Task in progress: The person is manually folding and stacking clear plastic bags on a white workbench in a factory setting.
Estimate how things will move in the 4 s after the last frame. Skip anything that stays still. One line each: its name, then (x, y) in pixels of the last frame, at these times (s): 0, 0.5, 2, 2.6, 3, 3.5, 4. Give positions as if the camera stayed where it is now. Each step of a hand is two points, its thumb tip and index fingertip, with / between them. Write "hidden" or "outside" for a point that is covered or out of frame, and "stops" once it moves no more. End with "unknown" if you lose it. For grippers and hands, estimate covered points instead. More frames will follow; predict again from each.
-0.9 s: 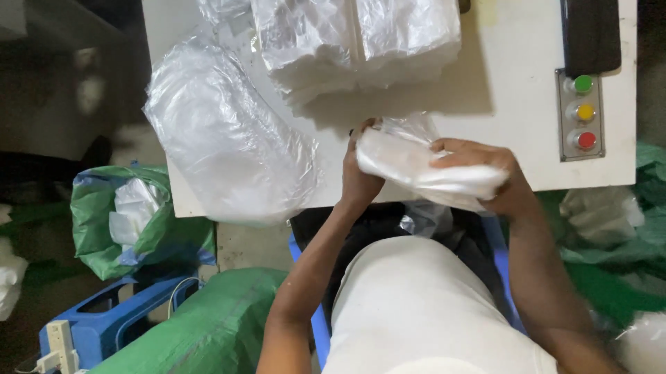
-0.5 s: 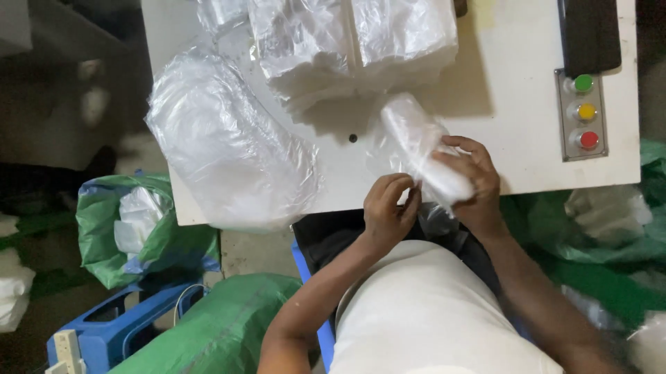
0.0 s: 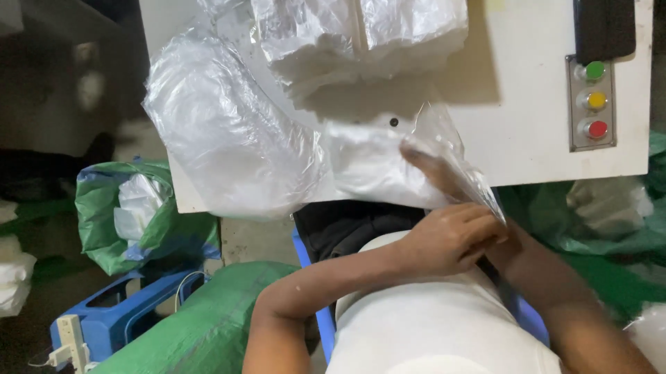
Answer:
folded bundle of clear plastic bags: (387, 166) (427, 154) (398, 196) (354, 152) (382, 145) (436, 157) outside
left hand: (495, 239)/(496, 235) (366, 181)/(363, 144) (390, 183)/(383, 181) (362, 175)/(358, 167) (405, 162)/(405, 156) (440, 203)/(441, 190) (441, 178)/(440, 145)
right hand: (457, 135)/(463, 118) (365, 176)/(368, 133) (425, 167)/(431, 163) outside (543, 37)/(547, 41) (433, 155)/(428, 162) outside

